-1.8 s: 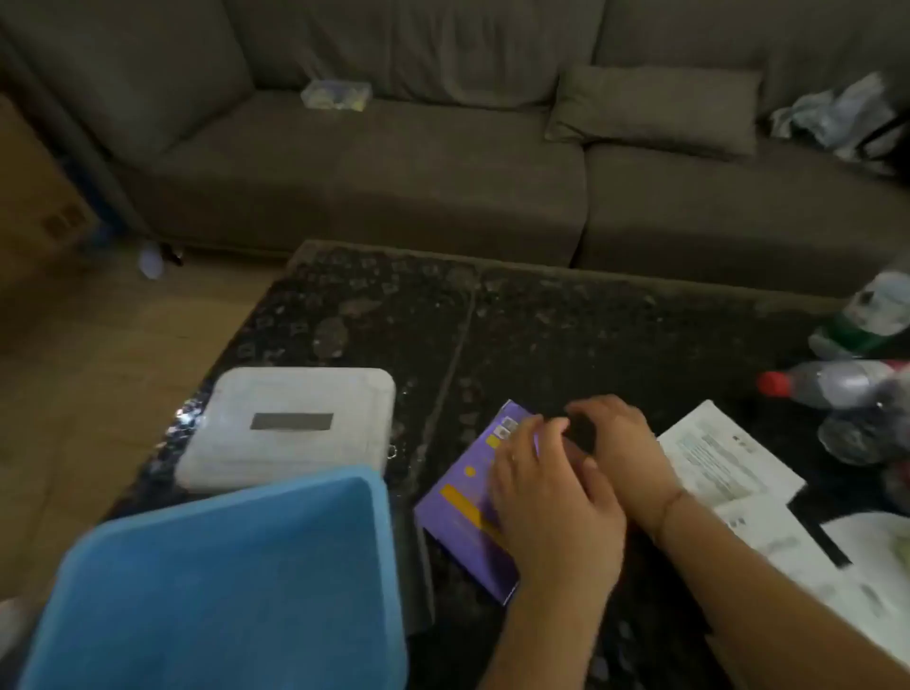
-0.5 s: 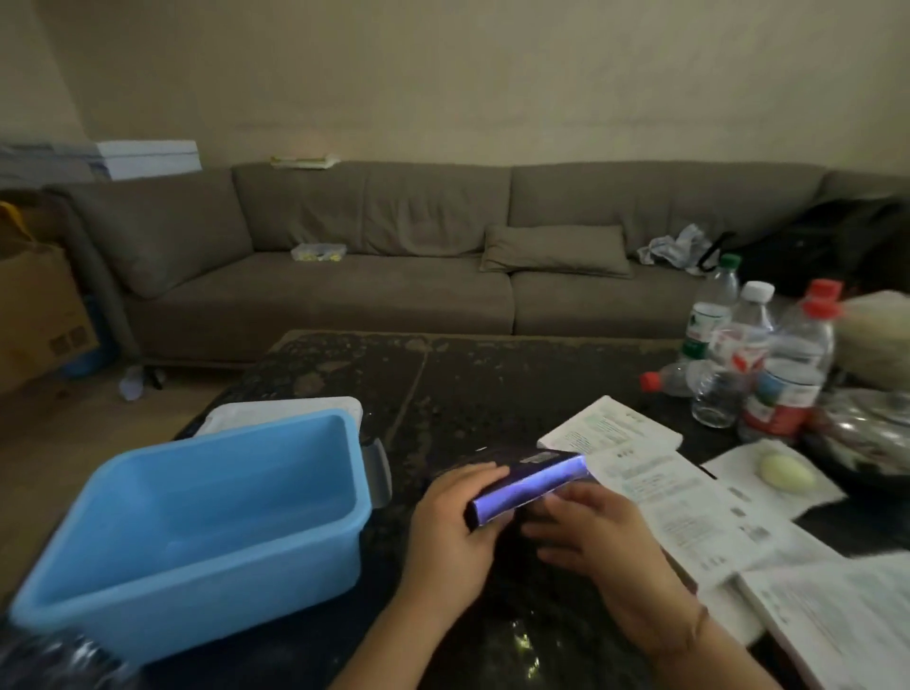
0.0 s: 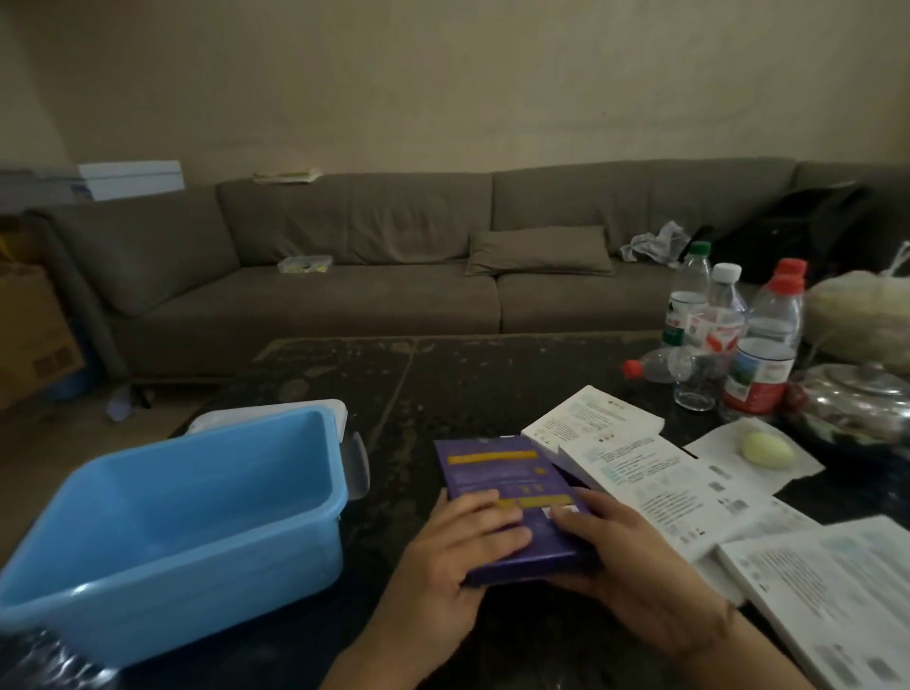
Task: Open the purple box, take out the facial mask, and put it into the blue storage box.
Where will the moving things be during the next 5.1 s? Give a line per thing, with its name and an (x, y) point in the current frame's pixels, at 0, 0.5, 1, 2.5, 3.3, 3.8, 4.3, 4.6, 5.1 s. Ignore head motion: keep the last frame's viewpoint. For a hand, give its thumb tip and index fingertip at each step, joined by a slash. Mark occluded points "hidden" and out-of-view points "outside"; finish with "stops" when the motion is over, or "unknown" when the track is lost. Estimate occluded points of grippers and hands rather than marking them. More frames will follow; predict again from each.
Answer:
purple cardboard mask box: (509, 505) (497, 498) (526, 573) (511, 607) (495, 530) (475, 532) (479, 525) (468, 536) (469, 538)
left hand: (507, 559)/(531, 506) (487, 503)/(477, 463) (503, 610)/(517, 519) (485, 616)/(496, 541) (482, 563)/(483, 493) (489, 554)/(478, 499) (451, 518)/(473, 498) (427, 512)/(456, 522) (429, 530)/(435, 516)
right hand: (547, 503)/(545, 487) (528, 550)/(534, 459) (543, 480)/(547, 459) (572, 478)/(564, 496) (561, 463)/(551, 447) (512, 526)/(497, 513) (523, 531)/(515, 529) (534, 534)/(526, 533) (525, 553)/(509, 538)

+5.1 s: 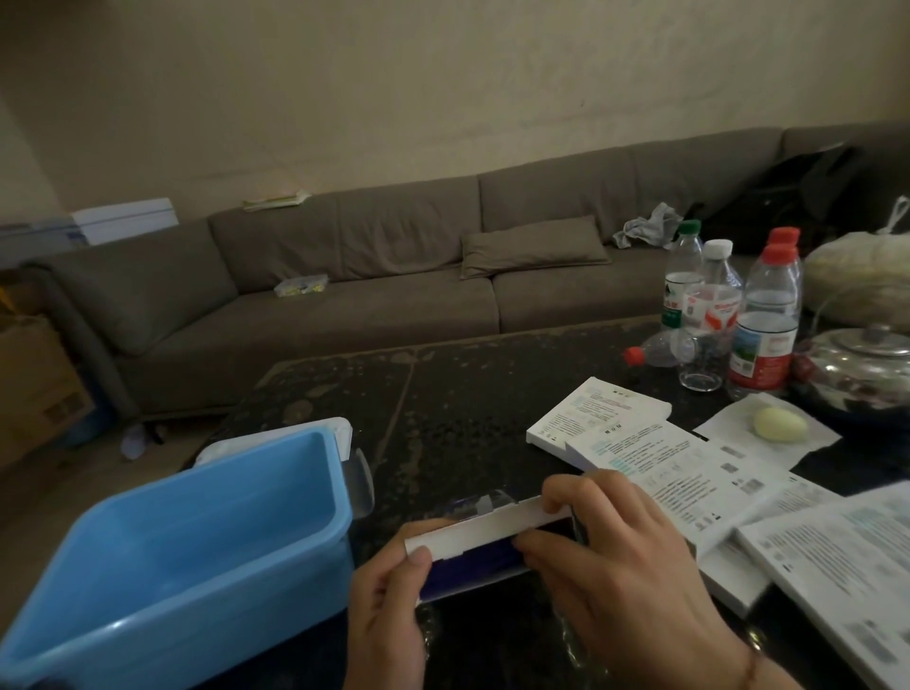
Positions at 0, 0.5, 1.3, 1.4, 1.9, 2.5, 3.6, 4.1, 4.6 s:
purple cardboard mask box: (483, 543) (485, 532) (488, 547) (465, 555) (522, 561) stops
purple and silver mask sachet: (476, 565) (501, 566) (542, 610) (578, 633) (368, 488) (209, 499) (271, 550) (248, 567) (264, 555)
left hand: (434, 542)/(439, 527) (485, 561)/(502, 534) (481, 625)/(507, 585) (459, 688)/(519, 611) (307, 515)/(314, 476) (105, 511)/(146, 473) (63, 570)/(55, 518) (76, 556)/(77, 507) (492, 682)/(502, 628)
right hand: (533, 557)/(515, 543) (560, 597)/(537, 553) (621, 562)/(619, 561) (603, 533)/(613, 527) (383, 566)/(387, 524) (35, 424)/outside (242, 551)/(235, 532) (203, 567)/(238, 581) (534, 496)/(527, 483)

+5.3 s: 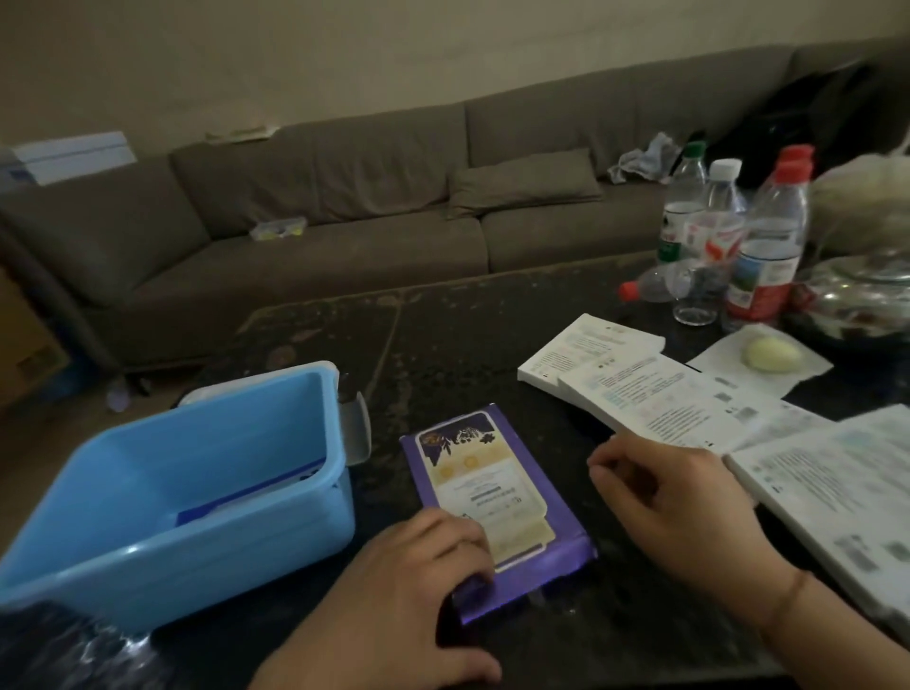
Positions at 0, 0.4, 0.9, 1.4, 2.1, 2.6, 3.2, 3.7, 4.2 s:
purple cardboard mask box: (495, 505) (485, 468) (483, 451) (482, 447) (494, 494) stops
purple and silver mask sachet: hidden hidden (492, 502) (512, 535) (539, 471) (495, 486) (485, 488) (489, 488) (409, 380)
left hand: (513, 661)/(510, 571) (473, 549)/(476, 537) (439, 479)/(449, 480) (443, 474)/(447, 482) (409, 498)/(490, 467) (420, 477)/(444, 474) (413, 464)/(432, 484) (405, 458)/(421, 492) (128, 406)/(133, 381)
right hand: (585, 478)/(579, 463) (563, 505)/(576, 525) (499, 519)/(499, 519) (515, 553)/(512, 546) (599, 398)/(584, 393) (508, 515)/(505, 496) (493, 522)/(477, 505) (495, 481)/(471, 474) (348, 388)/(345, 372)

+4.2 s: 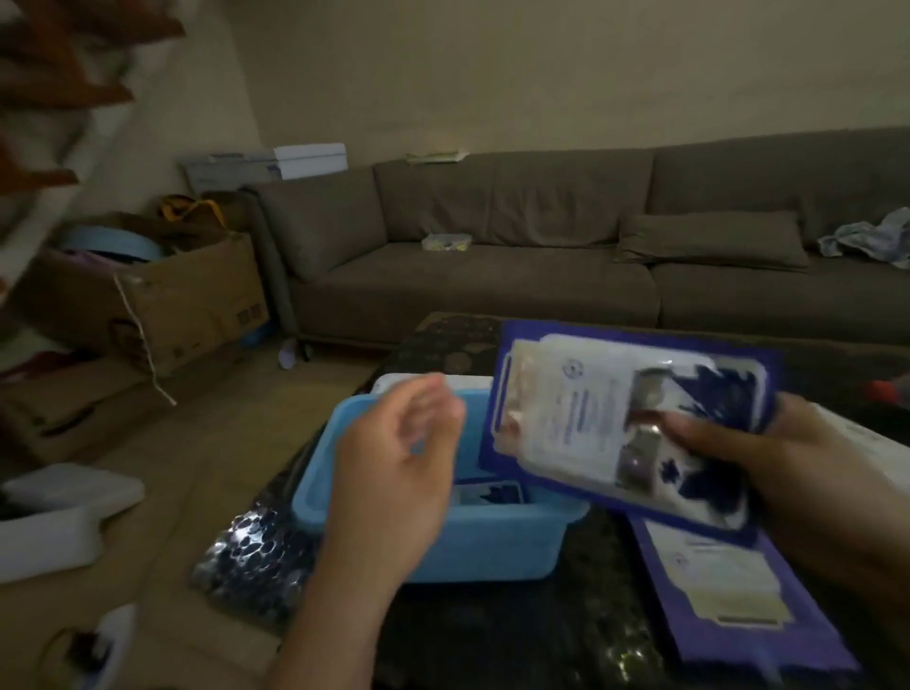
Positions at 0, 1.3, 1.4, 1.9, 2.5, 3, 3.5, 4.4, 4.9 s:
purple cardboard mask box: (725, 580) (725, 580) (725, 580) (725, 580) (716, 548) (719, 534) (745, 557) (744, 548) (696, 577)
purple and silver mask sachet: (628, 427) (461, 495) (462, 494) (426, 484) stops
purple and silver mask sachet: hidden hidden hidden hidden hidden (741, 610) (734, 626) outside (868, 586)
left hand: (471, 394)/(460, 370) (314, 454)/(321, 406) (316, 454)/(323, 406) (574, 475)/(576, 451) (725, 666)/(733, 615) (697, 560)/(690, 556) (701, 568)/(694, 561) (679, 560)/(689, 559) (728, 504)/(745, 525)
right hand: (659, 432)/(637, 412) (463, 488)/(472, 467) (462, 487)/(473, 466) (690, 371)/(676, 346) (874, 647)/(873, 630) (762, 648)/(731, 567) outside/(739, 637) outside outside

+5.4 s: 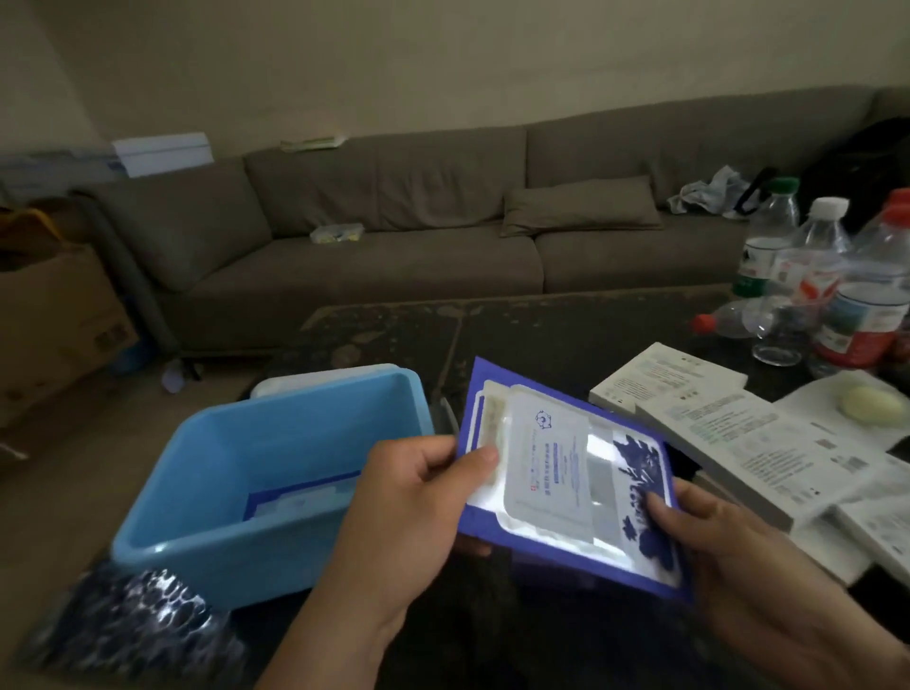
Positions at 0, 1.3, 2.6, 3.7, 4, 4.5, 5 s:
purple cardboard mask box: (557, 548) (557, 548) (578, 494) (589, 466) (587, 478) (593, 514) (598, 550)
purple and silver mask sachet: (569, 478) (284, 476) (321, 492) stops
purple and silver mask sachet: hidden hidden hidden (581, 515) (607, 569) (654, 520) (529, 453)
left hand: (494, 444)/(514, 459) (80, 419)/(90, 412) (570, 599)/(578, 534) (548, 463)/(548, 493) (560, 498)/(567, 508) (473, 455)/(585, 492) (464, 444)/(484, 454)
right hand: (634, 509)/(607, 487) (292, 506)/(250, 463) (612, 444)/(601, 415) (594, 552)/(574, 524) (631, 648)/(636, 641) (741, 458)/(729, 434) (607, 473)/(587, 462)

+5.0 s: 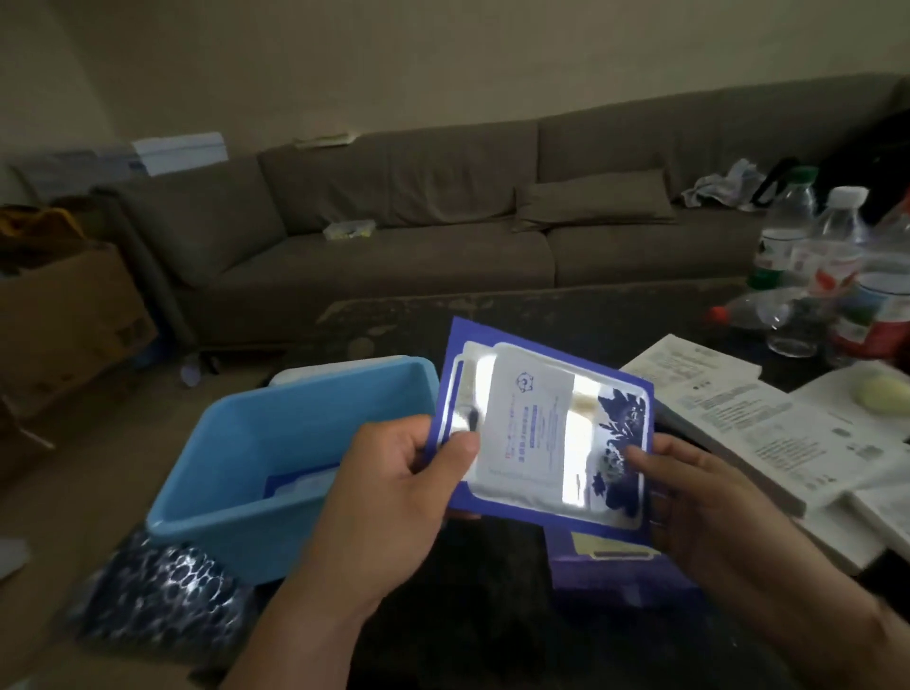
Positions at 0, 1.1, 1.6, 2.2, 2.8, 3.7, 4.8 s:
purple cardboard mask box: (614, 548) (614, 548) (614, 548) (614, 548) (614, 548) (608, 456) (604, 458)
purple and silver mask sachet: (543, 432) (321, 452) (322, 479) (323, 480) (355, 466) stops
purple and silver mask sachet: hidden hidden hidden hidden hidden (624, 508) (638, 572)
left hand: (480, 424)/(500, 433) (185, 454)/(180, 422) (184, 430)/(184, 415) (190, 425)/(193, 415) (349, 400)/(353, 394) (582, 468)/(585, 465) (572, 495)/(589, 492)
right hand: (619, 454)/(599, 445) (338, 434)/(343, 428) (340, 461)/(362, 454) (372, 458)/(378, 459) (376, 376)/(368, 359) (660, 570)/(633, 545) (643, 604)/(629, 644)

